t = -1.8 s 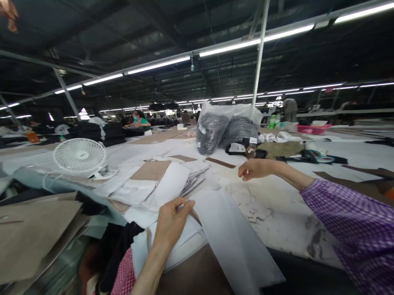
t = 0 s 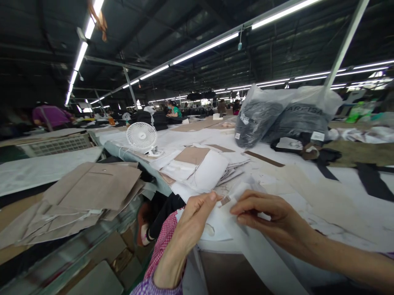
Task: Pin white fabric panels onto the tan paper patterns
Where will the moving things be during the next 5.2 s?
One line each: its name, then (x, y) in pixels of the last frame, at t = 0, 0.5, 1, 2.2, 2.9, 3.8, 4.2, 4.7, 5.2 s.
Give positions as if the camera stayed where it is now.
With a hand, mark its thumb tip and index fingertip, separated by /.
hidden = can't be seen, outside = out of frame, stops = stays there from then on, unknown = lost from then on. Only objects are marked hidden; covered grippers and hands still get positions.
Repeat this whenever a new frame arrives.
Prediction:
stack of white and tan fabric panels: (225, 258) (225, 256) (231, 260) (243, 245) (264, 242) (263, 241) (238, 256) (234, 252) hidden
translucent white fabric strip: (262, 250) (262, 249) (274, 244) (308, 234) (308, 233) (307, 232) (289, 225) (263, 215) hidden
translucent white fabric strip: hidden hidden hidden hidden (332, 195) (313, 170) (259, 240) (224, 260) (226, 258)
left hand: (218, 192)/(227, 212) (213, 191)/(225, 206) (233, 207)/(235, 215) (202, 210)/(195, 223) (212, 198)/(208, 211) (212, 202)/(208, 209) (202, 203)/(199, 219) (186, 203)/(203, 220) unknown
right hand: (237, 216)/(231, 218) (238, 213)/(232, 215) (246, 197)/(240, 197) (254, 164)/(248, 175) (330, 175)/(355, 185) (299, 154)/(295, 148) (244, 224)/(228, 195) (215, 248)/(208, 253) (213, 242)/(207, 257)

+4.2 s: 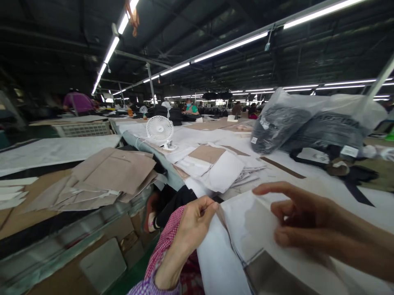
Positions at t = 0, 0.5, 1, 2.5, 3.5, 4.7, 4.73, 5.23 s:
stack of white and tan fabric panels: (255, 258) (253, 253) hidden (264, 256) (262, 253) (258, 251) stops
translucent white fabric strip: (316, 238) (290, 222) hidden hidden hidden hidden hidden hidden
translucent white fabric strip: (286, 246) (244, 258) (244, 257) (240, 256) stops
left hand: (221, 200)/(215, 215) (207, 197)/(219, 216) unknown
right hand: (272, 227)/(253, 195) (239, 244)/(228, 248) (234, 238)/(225, 252) (223, 211)/(227, 216) (222, 205)/(229, 212) (224, 199)/(229, 207) stops

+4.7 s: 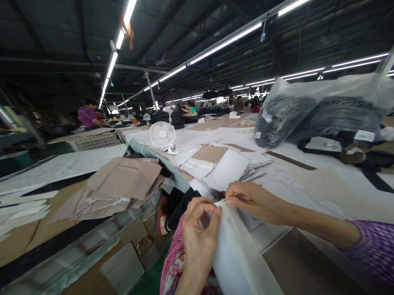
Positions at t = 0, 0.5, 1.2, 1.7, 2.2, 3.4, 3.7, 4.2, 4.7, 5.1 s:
stack of white and tan fabric panels: (265, 250) (263, 252) (270, 250) (272, 243) (273, 248) (237, 130) (224, 189) (229, 186) (225, 185) (230, 185)
translucent white fabric strip: hidden hidden hidden hidden hidden (338, 39) (260, 189) (304, 176) (331, 179) (342, 186)
translucent white fabric strip: (247, 254) (246, 255) (250, 252) (246, 241) (251, 248) (264, 197) (227, 208) (225, 255) (223, 222) (220, 224)
left hand: (217, 209)/(219, 216) (217, 208)/(216, 218) (214, 207)/(204, 211) (235, 204)/(228, 215) (239, 204)/(232, 214) (194, 169)/(193, 165) (209, 171)/(205, 168) (241, 191)/(244, 185) (296, 206)/(296, 206) (295, 211)/(293, 206)
right hand: (226, 199)/(234, 207) (226, 199)/(234, 209) (226, 199)/(233, 208) (232, 205)/(236, 208) (235, 204)/(246, 208) (300, 81)/(298, 83) (289, 177)/(292, 182) (290, 195)/(277, 195) (313, 211)/(308, 207) (309, 211)/(305, 213)

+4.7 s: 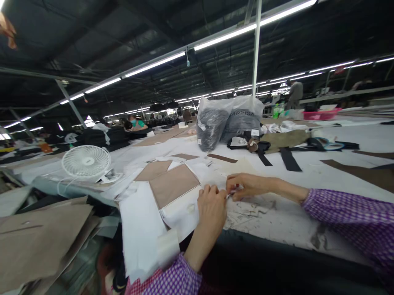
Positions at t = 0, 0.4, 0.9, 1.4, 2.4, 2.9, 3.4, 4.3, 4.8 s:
stack of white and tan fabric panels: (166, 203) (169, 203) stops
translucent white fabric strip: (237, 170) (243, 173) (250, 172) (250, 172) (249, 167) (249, 170) (245, 170) (242, 172) (242, 172)
translucent white fabric strip: (167, 247) (161, 254) (163, 253) (163, 248) (171, 240) (166, 241) (165, 244) stops
left hand: (223, 199)/(224, 199) (224, 203)/(222, 200) (224, 198)/(223, 204) (225, 196)/(222, 204) (232, 194)/(231, 201) (223, 203)/(223, 206) (221, 201)/(221, 205) (218, 208)/(219, 208) (214, 204)/(217, 209)
right hand: (233, 199)/(231, 196) (230, 200)/(229, 203) (236, 197)/(235, 198) (234, 195)/(235, 196) (236, 191)/(234, 191) (236, 197)/(234, 194) (231, 201)/(234, 195) (227, 202)/(232, 195) (227, 202)/(233, 195)

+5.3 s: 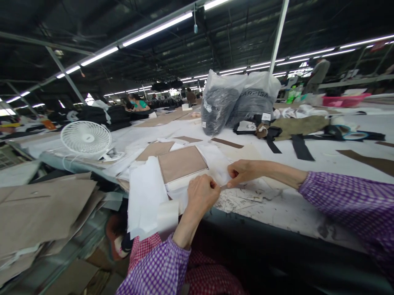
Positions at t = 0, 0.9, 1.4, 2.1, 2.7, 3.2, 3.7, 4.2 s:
stack of white and tan fabric panels: (174, 182) (171, 181) (171, 181) (171, 182) (193, 173) (194, 171) (193, 172) (191, 172)
translucent white fabric strip: (247, 156) (243, 154) (243, 155) (245, 157) (259, 150) (253, 151) (252, 148) (250, 151)
translucent white fabric strip: (167, 217) (165, 220) (167, 220) (163, 219) (192, 206) (189, 176) (184, 165) (182, 164)
left hand: (214, 186)/(216, 190) (214, 185)/(216, 189) (206, 191)/(206, 197) (205, 192)/(208, 187) (192, 207)/(187, 204) (165, 164)/(167, 157) (219, 195)/(219, 195) (217, 189)/(219, 192)
right hand: (229, 186)/(237, 179) (221, 190)/(227, 184) (220, 190)/(228, 184) (211, 191)/(225, 185) (233, 182)/(245, 175) (234, 181)/(244, 175) (239, 177)/(249, 171) (232, 187)/(233, 181)

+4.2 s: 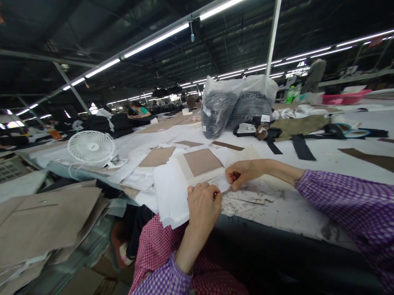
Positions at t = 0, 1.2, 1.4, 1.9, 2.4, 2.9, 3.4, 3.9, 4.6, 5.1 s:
stack of white and tan fabric panels: (192, 177) (191, 178) (191, 177) (190, 177) (189, 177) (190, 178) (189, 176) (201, 174) (204, 171) (206, 170)
translucent white fabric strip: (183, 170) (183, 173) (183, 172) (181, 171) (180, 171) (180, 171) (180, 170) (193, 169) (198, 166) (200, 164)
left hand: (218, 193)/(220, 196) (202, 208)/(206, 202) (201, 207)/(203, 203) (198, 201)/(200, 205) (197, 202)/(200, 205) (198, 202)/(200, 205) (198, 200)/(200, 203) (218, 195)/(223, 196) (213, 194)/(214, 198) (209, 193)/(211, 197)
right hand: (233, 190)/(234, 184) (223, 192)/(226, 190) (222, 194)/(226, 190) (217, 195)/(225, 189) (213, 199)/(223, 189) (208, 197)/(223, 189) (207, 185)/(224, 186) (222, 200)/(223, 191) (220, 194)/(223, 191) (220, 192)/(223, 191)

